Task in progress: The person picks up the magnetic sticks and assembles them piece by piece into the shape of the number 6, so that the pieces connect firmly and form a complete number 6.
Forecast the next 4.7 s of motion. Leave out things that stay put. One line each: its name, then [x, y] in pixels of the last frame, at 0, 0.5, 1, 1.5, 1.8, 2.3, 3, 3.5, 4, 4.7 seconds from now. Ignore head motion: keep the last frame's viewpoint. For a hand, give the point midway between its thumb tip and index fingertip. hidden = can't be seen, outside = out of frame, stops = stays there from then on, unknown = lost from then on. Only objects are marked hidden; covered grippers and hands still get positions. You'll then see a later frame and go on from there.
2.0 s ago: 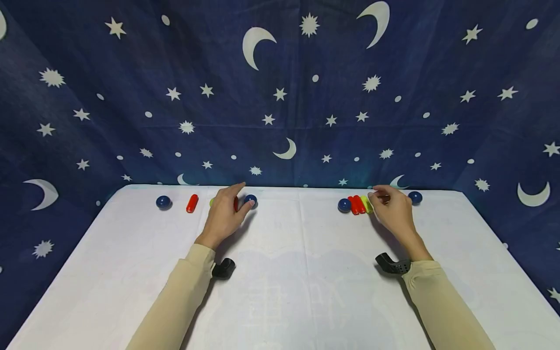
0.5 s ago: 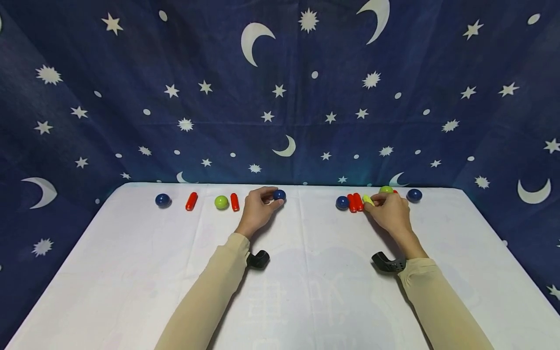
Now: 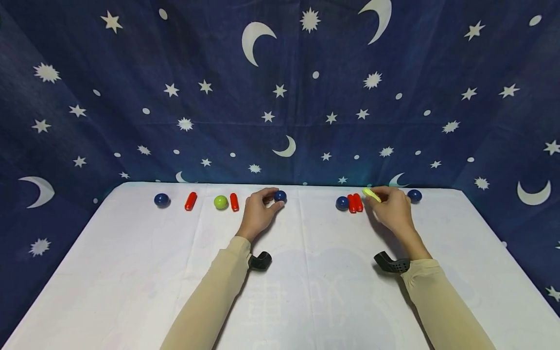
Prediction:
lime green magnetic stick: [372, 194] [322, 193] [298, 196] stops
dark blue magnetic ball: [342, 203] [342, 203] [342, 203] [342, 203] [342, 203] [342, 203] [342, 203] [343, 202] [329, 197] [312, 197]
right hand: [373, 194] [321, 194] [297, 197] [295, 197] [295, 196] [296, 194] [334, 191] [344, 201] [330, 195] [313, 195]

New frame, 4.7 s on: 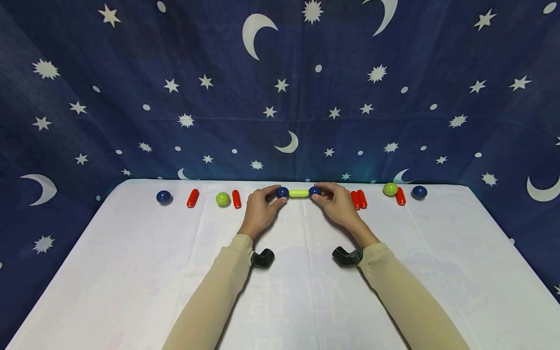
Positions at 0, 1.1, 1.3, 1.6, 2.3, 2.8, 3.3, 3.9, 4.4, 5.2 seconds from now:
red magnetic stick: [236, 199] [236, 199] [236, 199] [236, 199] [236, 199] [236, 199] [236, 198] [240, 190] [269, 199] [282, 207]
left hand: [285, 193] [284, 192] [284, 191] [283, 190] [264, 182] [237, 192] [238, 199] [243, 191] [273, 200] [286, 208]

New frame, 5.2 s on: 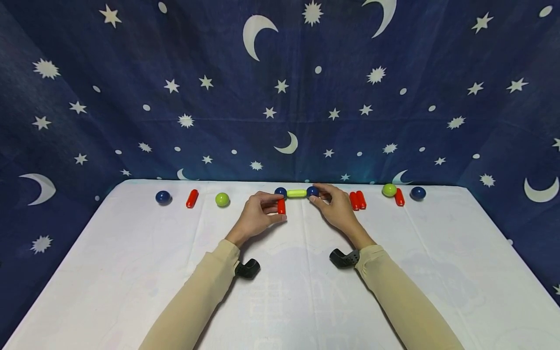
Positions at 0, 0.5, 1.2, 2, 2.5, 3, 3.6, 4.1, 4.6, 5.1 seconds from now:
lime green magnetic ball: [222, 199] [222, 199] [222, 199] [222, 199] [222, 199] [222, 200] [264, 212] [277, 220] stops
left hand: [285, 209] [284, 207] [283, 207] [265, 196] [228, 189] [226, 200] [267, 215] [282, 224] stops

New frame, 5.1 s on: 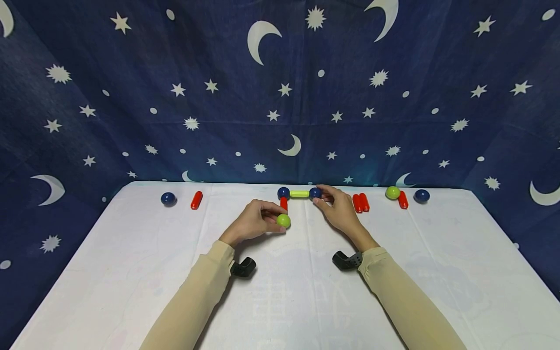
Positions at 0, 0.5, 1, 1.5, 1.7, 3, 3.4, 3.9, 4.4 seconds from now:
red magnetic stick: [197, 200] [197, 200] [197, 200] [197, 200] [197, 200] [199, 198] [208, 191] [244, 193] [272, 216]
left hand: [288, 224] [288, 224] [288, 224] [288, 223] [282, 217] [202, 194] [209, 186] [246, 188] [275, 212]

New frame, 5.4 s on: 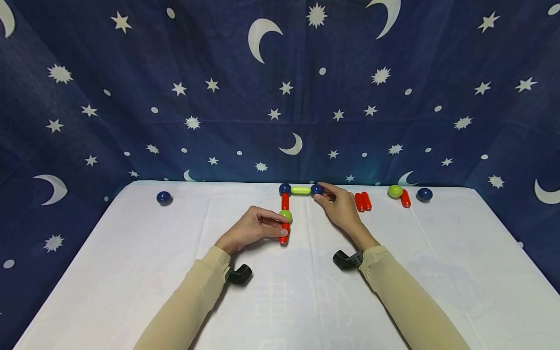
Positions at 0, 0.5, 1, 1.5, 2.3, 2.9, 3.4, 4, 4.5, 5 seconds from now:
dark blue magnetic ball: [164, 198] [164, 198] [164, 198] [164, 198] [164, 198] [163, 198] [162, 198] [165, 197] [203, 189] [247, 205]
left hand: [289, 230] [291, 230] [291, 230] [289, 229] [226, 190] [170, 180] [164, 193] [166, 192] [204, 188] [251, 206]

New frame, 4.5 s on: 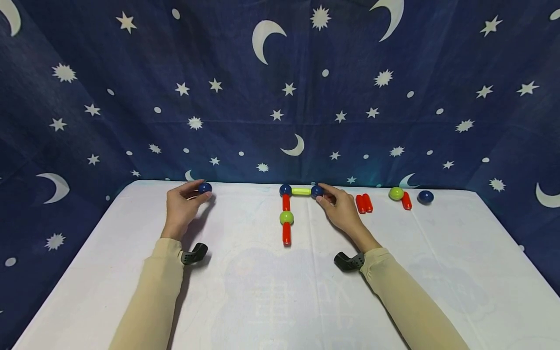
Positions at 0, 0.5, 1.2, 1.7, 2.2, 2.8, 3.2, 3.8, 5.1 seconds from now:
dark blue magnetic ball: [205, 189] [249, 205] [276, 246] [282, 251] stops
left hand: [206, 188] [252, 206] [280, 251] [286, 256] [289, 255] [285, 237] [291, 216] stops

